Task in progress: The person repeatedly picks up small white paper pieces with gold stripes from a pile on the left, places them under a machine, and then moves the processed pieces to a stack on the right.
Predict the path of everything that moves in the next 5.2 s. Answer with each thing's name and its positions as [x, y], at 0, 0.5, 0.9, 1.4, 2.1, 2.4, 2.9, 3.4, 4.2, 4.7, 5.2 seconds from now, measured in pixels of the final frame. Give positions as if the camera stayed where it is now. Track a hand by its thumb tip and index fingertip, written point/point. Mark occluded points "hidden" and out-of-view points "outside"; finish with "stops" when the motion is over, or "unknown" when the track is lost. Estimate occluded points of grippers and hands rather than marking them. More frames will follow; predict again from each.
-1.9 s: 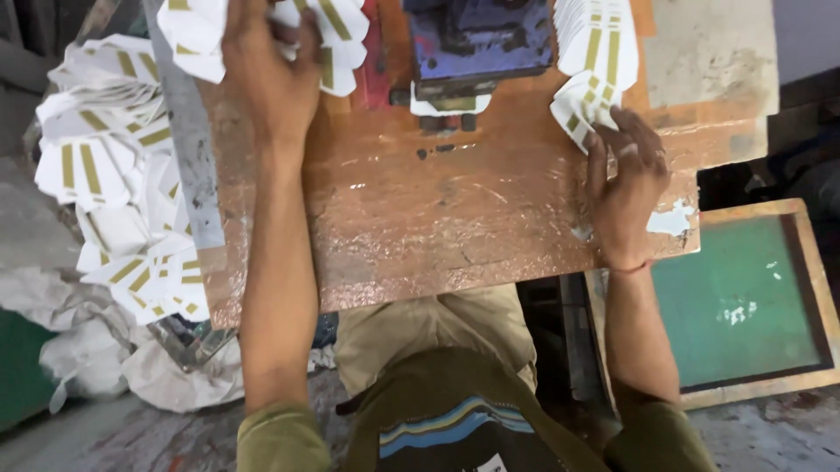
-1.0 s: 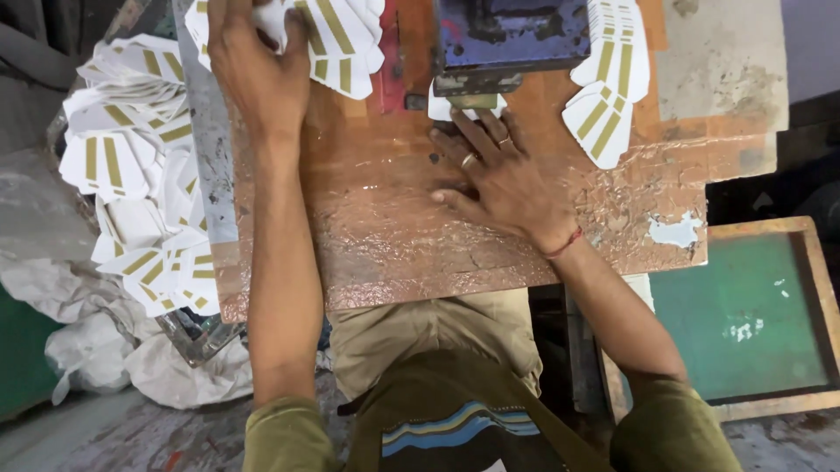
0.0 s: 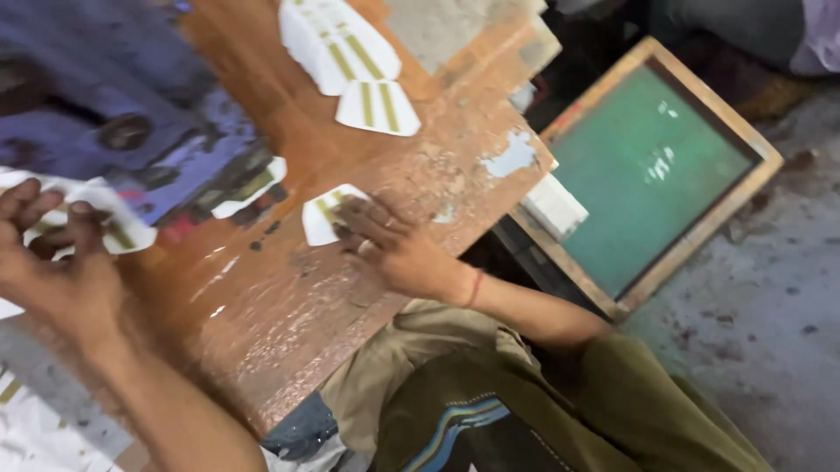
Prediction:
white paper piece with gold stripes: [249, 187] [250, 200] [165, 237] [66, 188] [69, 219] [57, 224] [3, 237] hidden hidden hidden hidden
white paper piece with gold stripes: [335, 214] [345, 228] [342, 227] [322, 200] [249, 190] [256, 189] [256, 189] [256, 189] [35, 231] outside hidden
white paper piece with gold stripes: [377, 108] [377, 108] [377, 108] [377, 108] [377, 108] [377, 108] [363, 115] [311, 226] [236, 207] stops
white paper piece with gold stripes: [354, 58] [354, 58] [354, 58] [354, 58] [354, 58] [354, 58] [354, 58] [354, 58] [354, 58] [354, 102] [314, 227]
left hand: [79, 224]/[39, 198] [209, 219]/[195, 208] [142, 229]/[120, 225] [66, 204]/[48, 185] [71, 219]/[51, 206] [49, 222]/[35, 205] [7, 231]/outside [189, 206]/[154, 172] [46, 227]/outside [84, 217]/[44, 203] [193, 211]/[157, 178]
right hand: [348, 258]/[339, 230] [352, 265]/[340, 245] [348, 260]/[340, 241] [343, 299]/[319, 244] [269, 286]/[239, 237] [285, 297]/[256, 247] [383, 122]/[383, 117] [348, 289]/[330, 244] [291, 296]/[255, 246] [366, 122]/[354, 93] [344, 288]/[325, 249]

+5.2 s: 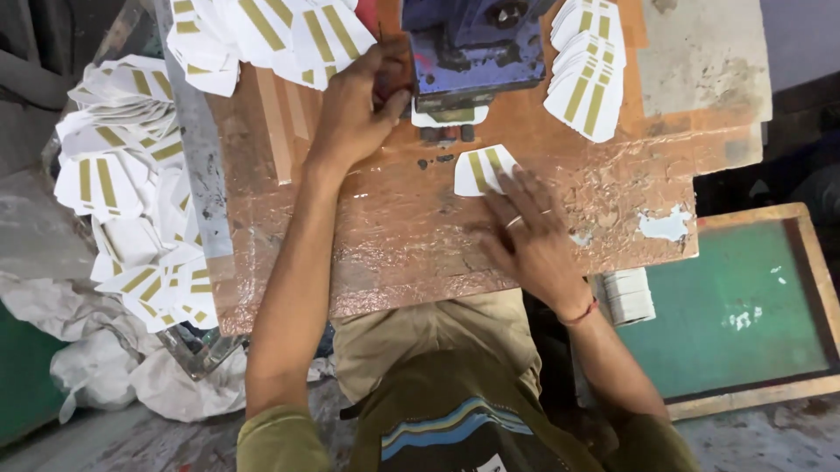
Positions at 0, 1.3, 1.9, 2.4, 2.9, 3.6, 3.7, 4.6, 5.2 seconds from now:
white paper piece with gold stripes: [450, 113] [330, 24] hidden hidden hidden hidden hidden hidden hidden
white paper piece with gold stripes: [486, 170] [455, 116] [453, 108] [290, 39] [328, 27] hidden hidden hidden hidden
white paper piece with gold stripes: [584, 104] [589, 97] [511, 141] [459, 119] [455, 112] [455, 112] [441, 109] [334, 28] hidden
white paper piece with gold stripes: hidden hidden [590, 106] [590, 106] [588, 96] [508, 149] [511, 109] [456, 112] [456, 112]
white paper piece with gold stripes: hidden hidden hidden hidden hidden [584, 112] [584, 112] [594, 98] [490, 171]
left hand: [405, 94]/[405, 48] [320, 36]/[298, 2] [409, 103]/[417, 96] [303, 37]/outside [304, 34]/outside [409, 101]/[417, 93] [399, 88]/[415, 67] [193, 24]/outside [407, 90]/[405, 49]
right hand: [474, 237]/[483, 195] [596, 122]/[592, 114] [473, 239]/[486, 171] [431, 207]/[436, 151] [580, 120]/[590, 105] [472, 243]/[484, 177] [471, 197]/[484, 129] [596, 125]/[605, 115] [465, 264]/[476, 206]

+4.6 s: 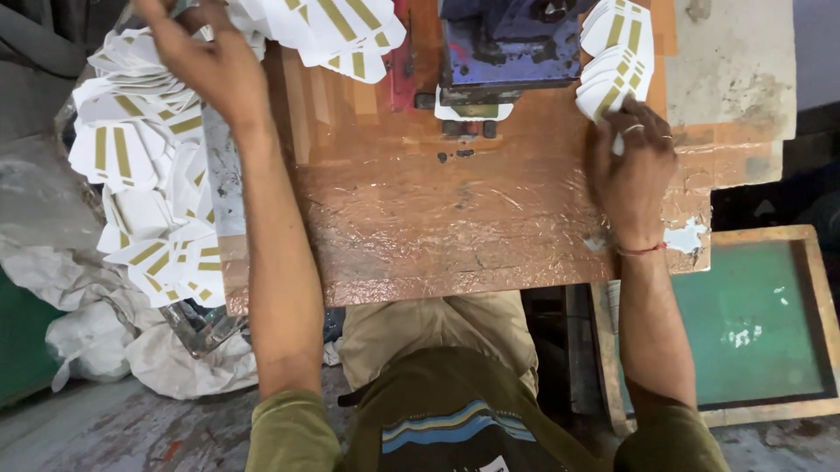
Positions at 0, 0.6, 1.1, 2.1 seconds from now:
white paper piece with gold stripes: [472, 108] [472, 108] [285, 36] hidden
white paper piece with gold stripes: [605, 100] [499, 170] [469, 112] [464, 110]
white paper piece with gold stripes: hidden [605, 109] [605, 109] [495, 168]
left hand: [200, 8]/outside [417, 85]/[418, 42] [298, 22]/[276, 11] [392, 72]/[393, 29]
right hand: [606, 127]/[616, 117] [469, 263]/[483, 204] [432, 203]/[439, 143] [483, 231]/[494, 195]

